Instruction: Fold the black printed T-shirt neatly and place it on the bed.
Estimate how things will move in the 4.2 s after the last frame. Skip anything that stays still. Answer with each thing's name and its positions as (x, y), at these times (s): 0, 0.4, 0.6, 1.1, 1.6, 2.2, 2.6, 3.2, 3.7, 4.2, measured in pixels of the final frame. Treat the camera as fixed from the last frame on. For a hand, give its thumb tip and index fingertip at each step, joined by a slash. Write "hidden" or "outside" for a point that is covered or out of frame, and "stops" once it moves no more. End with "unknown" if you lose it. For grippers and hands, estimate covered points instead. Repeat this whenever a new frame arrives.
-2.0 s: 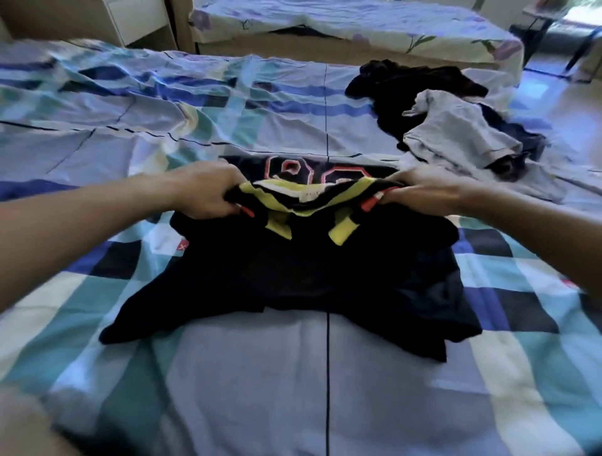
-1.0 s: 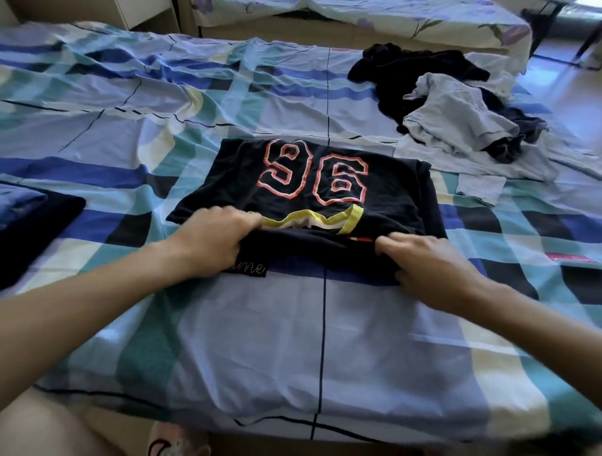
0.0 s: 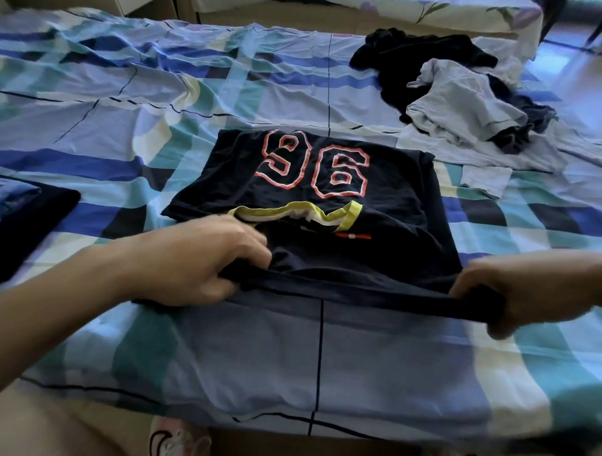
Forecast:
black T-shirt with 96 print and yellow collar: (315, 221) (307, 248) (307, 238) (309, 259) (309, 255) (317, 252) (312, 257) (311, 269) (313, 270) (310, 259)
left hand: (227, 284)/(240, 278) (202, 318)/(237, 297) (179, 297)/(217, 299) (180, 234)/(158, 257) (195, 228)/(181, 163) (240, 194)/(254, 189) (248, 178)/(265, 162) (245, 339)/(241, 314) (222, 173)/(206, 176) (225, 141)/(225, 145)
right hand: (500, 342)/(459, 322) (496, 366)/(465, 352) unknown

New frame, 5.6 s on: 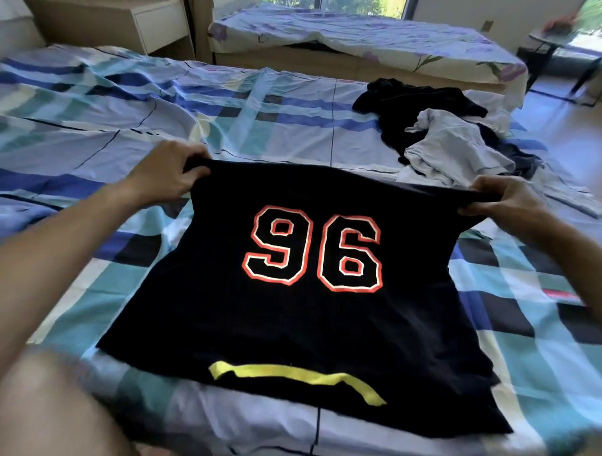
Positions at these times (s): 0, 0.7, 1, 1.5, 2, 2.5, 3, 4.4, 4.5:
black T-shirt with 96 print and yellow collar: (315, 287) (312, 362) (319, 363) (325, 310) (326, 314) (284, 300) (208, 275) (216, 282) (218, 282)
left hand: (205, 170)/(208, 169) (124, 350)/(143, 352) (240, 254)/(238, 244) (243, 214)/(219, 216) (336, 331)/(343, 268) (352, 190)/(360, 222) (194, 228)/(215, 208) (217, 239)/(183, 210) (209, 246)/(180, 240)
right hand: (459, 213)/(472, 205) (519, 411)/(512, 384) (392, 286)/(406, 283) (405, 254)/(429, 267) (462, 301)/(436, 286) (363, 189)/(330, 197) (266, 300)/(270, 293) (260, 273)/(279, 236) (270, 276)/(286, 244)

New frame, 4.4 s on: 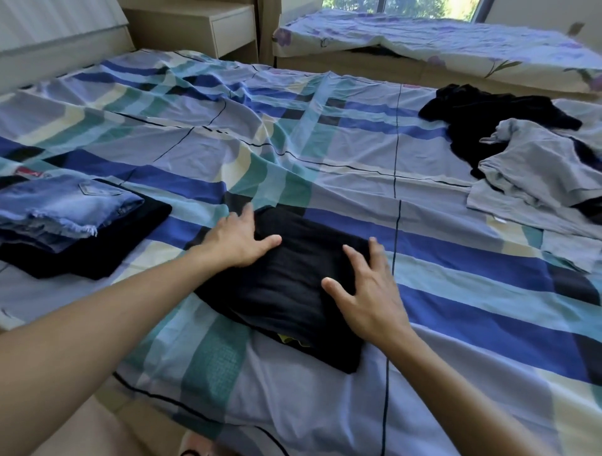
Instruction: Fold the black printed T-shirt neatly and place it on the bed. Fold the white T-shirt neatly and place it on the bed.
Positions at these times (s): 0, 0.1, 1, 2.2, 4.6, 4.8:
black T-shirt with 96 print and yellow collar: (287, 282) (289, 282) (15, 177) (173, 203) stops
white long-sleeved T-shirt with heart motif: (546, 221) (546, 221) (546, 221) (546, 221) (414, 241) (429, 245)
left hand: (280, 237)/(249, 206) (273, 244)/(244, 234) outside/(1, 150) (248, 166)/(247, 157) (332, 220)/(315, 148) (426, 291)/(419, 211)
right hand: (323, 277)/(343, 242) (333, 282)/(350, 251) (71, 192)/(105, 158) (266, 195)/(275, 153) (454, 242)/(450, 248) (442, 210)/(434, 213)

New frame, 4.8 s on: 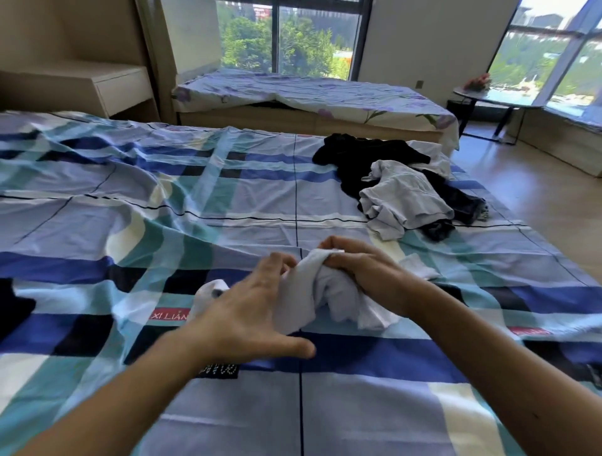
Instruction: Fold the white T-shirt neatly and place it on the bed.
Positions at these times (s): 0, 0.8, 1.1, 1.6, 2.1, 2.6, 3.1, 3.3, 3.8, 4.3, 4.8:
white long-sleeved T-shirt with heart motif: (320, 291) (308, 298) (306, 292) (304, 288) (322, 236) (310, 307) (300, 331) (297, 330) (294, 323) (294, 343) (301, 337)
left hand: (312, 346)/(299, 265) (282, 252)/(271, 251) (256, 218)/(248, 240) (230, 231)/(238, 238) (148, 98)/(150, 137) (203, 157)/(188, 180) (295, 359)/(280, 346) (275, 439)/(273, 396) (234, 376)/(245, 382) (321, 362)/(324, 342) (379, 302)/(365, 271)
right hand: (319, 260)/(315, 263) (364, 263)/(363, 262) (368, 220)/(365, 228) (384, 239)/(391, 244) (455, 160)/(468, 176) (399, 193)/(404, 201) (329, 333)/(341, 322) outside/(325, 407) (342, 386)/(346, 389) (427, 299)/(435, 290) (437, 294)/(456, 289)

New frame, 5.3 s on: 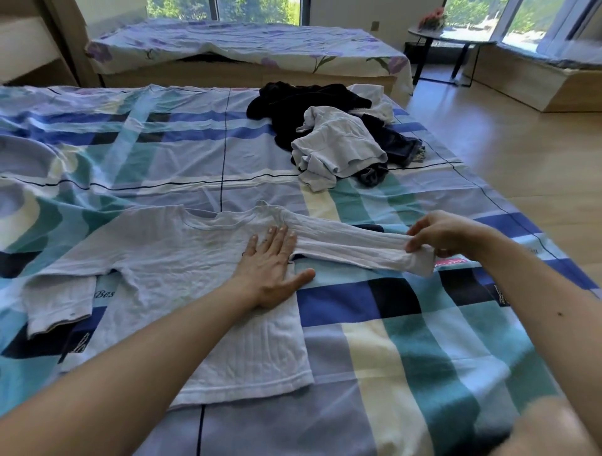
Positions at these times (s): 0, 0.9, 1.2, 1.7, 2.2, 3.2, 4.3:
white long-sleeved T-shirt with heart motif: (207, 296) (210, 304) (209, 302) (214, 306) (201, 306) (175, 310) (211, 305)
left hand: (312, 269)/(292, 229) (153, 242)/(162, 238) (144, 247)/(133, 216) (90, 271)/(69, 235) (4, 262)/(4, 260) (142, 202)/(101, 157) (182, 263)/(201, 243)
right hand: (407, 250)/(406, 244) (259, 245)/(247, 229) (250, 269)/(246, 244) (241, 269)/(243, 243) (113, 274)/(125, 243) (134, 202)/(131, 197) (282, 225)/(292, 186)

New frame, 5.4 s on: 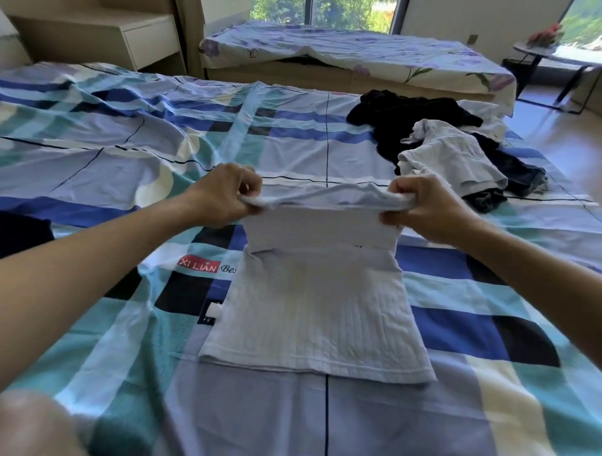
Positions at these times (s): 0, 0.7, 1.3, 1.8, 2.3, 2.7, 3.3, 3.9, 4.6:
white long-sleeved T-shirt with heart motif: (320, 277) (316, 320) (323, 317) (317, 315) (312, 309) (269, 307) (259, 306) (264, 309) (176, 279)
left hand: (262, 208)/(243, 201) (274, 320)/(260, 321) (309, 329)/(296, 260) (263, 296)/(247, 284) (267, 281)/(253, 213) (290, 280)/(287, 254) (251, 297)/(238, 237) (264, 292)/(238, 249) (161, 273)/(180, 240)
right hand: (381, 222)/(393, 214) (392, 343)/(400, 329) (344, 302)/(358, 259) (387, 310)/(387, 289) (365, 272)/(365, 249) (317, 263)/(312, 227) (277, 316)/(285, 272) (283, 312)/(294, 272) (158, 314)/(191, 252)

